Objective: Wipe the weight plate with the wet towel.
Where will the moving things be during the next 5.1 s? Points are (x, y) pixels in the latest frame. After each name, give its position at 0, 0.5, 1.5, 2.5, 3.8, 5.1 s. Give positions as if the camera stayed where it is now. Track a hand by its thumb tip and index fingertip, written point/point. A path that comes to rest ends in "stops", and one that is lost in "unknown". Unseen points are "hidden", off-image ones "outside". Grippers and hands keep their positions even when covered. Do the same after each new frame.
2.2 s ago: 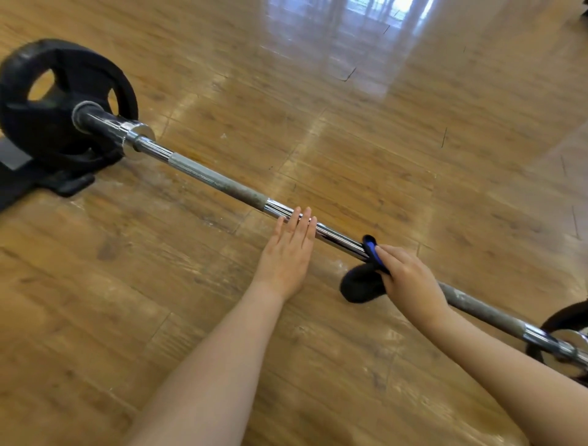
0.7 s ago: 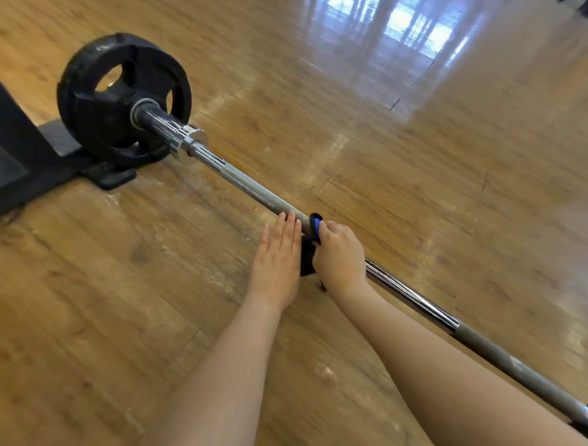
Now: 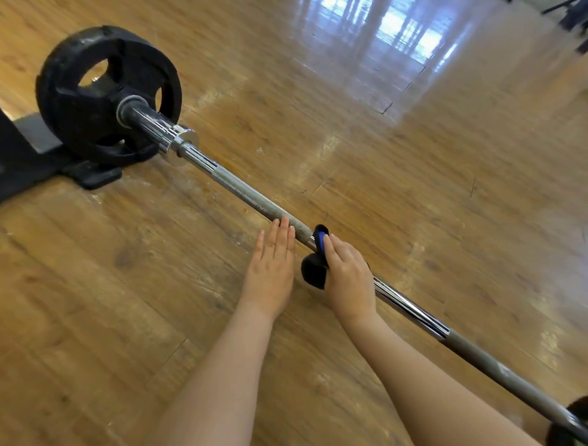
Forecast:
blue and black towel: (317, 258) (306, 251) (358, 291) (304, 252) (336, 279) (377, 307)
left hand: (287, 257)/(285, 220) (286, 254)/(286, 217) (287, 263)/(288, 218) (288, 261)/(288, 217) (295, 213)/(310, 188) (304, 225)/(319, 193)
right hand: (332, 272)/(330, 243) (319, 265)/(318, 237) (366, 301)/(372, 279) (315, 261)/(315, 244) (353, 279)/(352, 264) (399, 310)/(391, 288)

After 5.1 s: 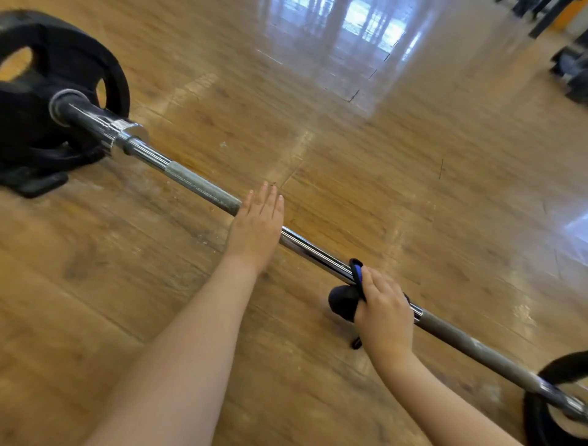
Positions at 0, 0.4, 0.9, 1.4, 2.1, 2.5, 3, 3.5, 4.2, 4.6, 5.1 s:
blue and black towel: (350, 294) (283, 252) (339, 289) (327, 282) (325, 279) (291, 262) (368, 308) (321, 278) (360, 301) (269, 246) (323, 242)
left hand: (269, 217)/(281, 183) (272, 215)/(282, 183) (269, 219)/(285, 186) (271, 222)/(284, 186) (270, 223)/(283, 186) (275, 217)/(284, 186) (270, 221)/(286, 186) (272, 221)/(285, 186) (260, 229)/(274, 191) (260, 227)/(271, 201) (256, 228)/(272, 188)
right hand: (371, 295)/(363, 274) (302, 252)/(297, 236) (355, 290)/(352, 269) (351, 289)/(344, 259) (346, 282)/(339, 259) (305, 265)/(304, 247) (394, 312)/(388, 284) (336, 273)/(333, 258) (375, 301)/(373, 277) (278, 237)/(280, 225) (348, 220)/(335, 205)

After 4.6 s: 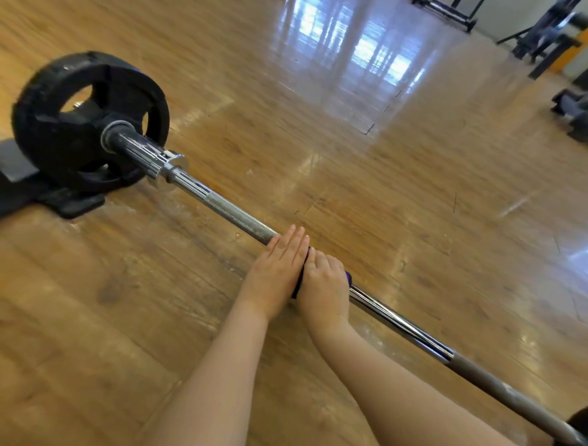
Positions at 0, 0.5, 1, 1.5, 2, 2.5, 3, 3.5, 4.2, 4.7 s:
blue and black towel: (300, 279) (359, 280) (361, 296) (307, 264) (342, 295) (370, 316) (323, 295) (359, 319) (347, 311) (340, 312)
left hand: (296, 260)/(304, 235) (291, 261)/(309, 223) (293, 265)/(307, 226) (298, 266)/(306, 224) (295, 264)/(307, 224) (292, 267)/(308, 226) (289, 273)/(302, 232) (297, 238)/(319, 214) (300, 244)/(318, 219) (302, 246)/(318, 222)
right hand: (311, 270)/(310, 258) (385, 260)/(370, 243) (366, 317)/(363, 283) (308, 270)/(314, 237) (323, 322)/(344, 290) (368, 338)/(373, 301) (327, 315)/(330, 272) (360, 328)/(364, 291) (350, 322)/(355, 287) (347, 316)/(352, 281)

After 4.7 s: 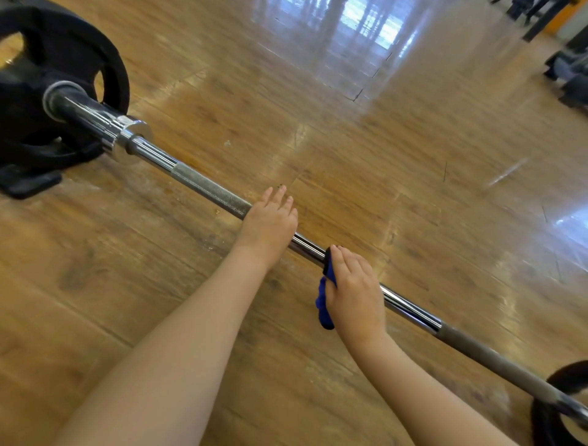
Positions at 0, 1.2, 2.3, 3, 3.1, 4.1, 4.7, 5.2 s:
blue and black towel: (326, 287) (309, 278) (326, 285) (354, 302) (321, 280) (310, 276) (295, 276) (389, 324)
left hand: (284, 219)/(300, 193) (284, 225)/(292, 215) (285, 221)/(296, 197) (287, 221)/(292, 208) (287, 219)/(292, 207) (275, 241)/(286, 222) (286, 225)/(291, 230) (283, 228)/(290, 232)
right hand: (333, 290)/(338, 254) (316, 277)/(320, 245) (331, 286)/(331, 255) (354, 307)/(359, 273) (322, 289)/(325, 255) (310, 284)/(317, 247) (299, 273)/(299, 257) (390, 331)/(393, 297)

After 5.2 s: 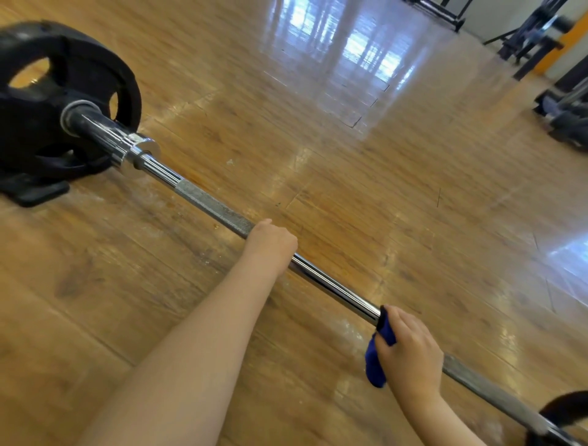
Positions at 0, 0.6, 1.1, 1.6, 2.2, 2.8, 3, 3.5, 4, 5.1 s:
blue and black towel: (379, 345) (357, 326) (295, 288) (360, 331) (378, 340) (323, 306) (390, 349) (282, 283) (370, 338) (374, 343)
left hand: (278, 245)/(285, 250) (280, 248)/(282, 251) (284, 243)/(289, 241) (277, 238)/(300, 211) (284, 243)/(304, 208) (285, 238)/(302, 211) (281, 241)/(302, 210) (259, 262)/(275, 219) (250, 263)/(273, 221) (255, 264)/(269, 223)
right hand: (380, 352)/(384, 318) (359, 335)/(364, 298) (294, 289)/(297, 265) (358, 336)/(366, 302) (380, 344)/(388, 310) (328, 312)/(334, 278) (392, 354)/(400, 319) (291, 267)/(289, 265) (372, 340)/(379, 308) (373, 340)/(382, 310)

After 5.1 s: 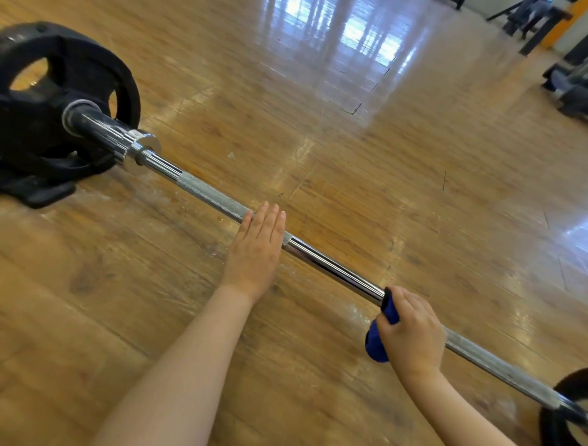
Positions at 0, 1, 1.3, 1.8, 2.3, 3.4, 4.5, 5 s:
blue and black towel: (382, 326) (407, 338) (387, 326) (296, 273) (400, 335) (406, 339) (313, 281) (397, 332)
left hand: (260, 253)/(272, 211) (272, 237)/(283, 199) (274, 237)/(281, 198) (262, 256)/(273, 212) (270, 246)/(282, 206) (269, 249)/(282, 212) (261, 257)/(283, 221) (328, 296)/(360, 259)
right hand: (381, 323)/(388, 293) (408, 342)/(412, 307) (392, 327)/(396, 294) (303, 273)/(302, 241) (409, 337)/(412, 302) (416, 339)/(421, 309) (318, 286)/(316, 263) (415, 352)/(406, 302)

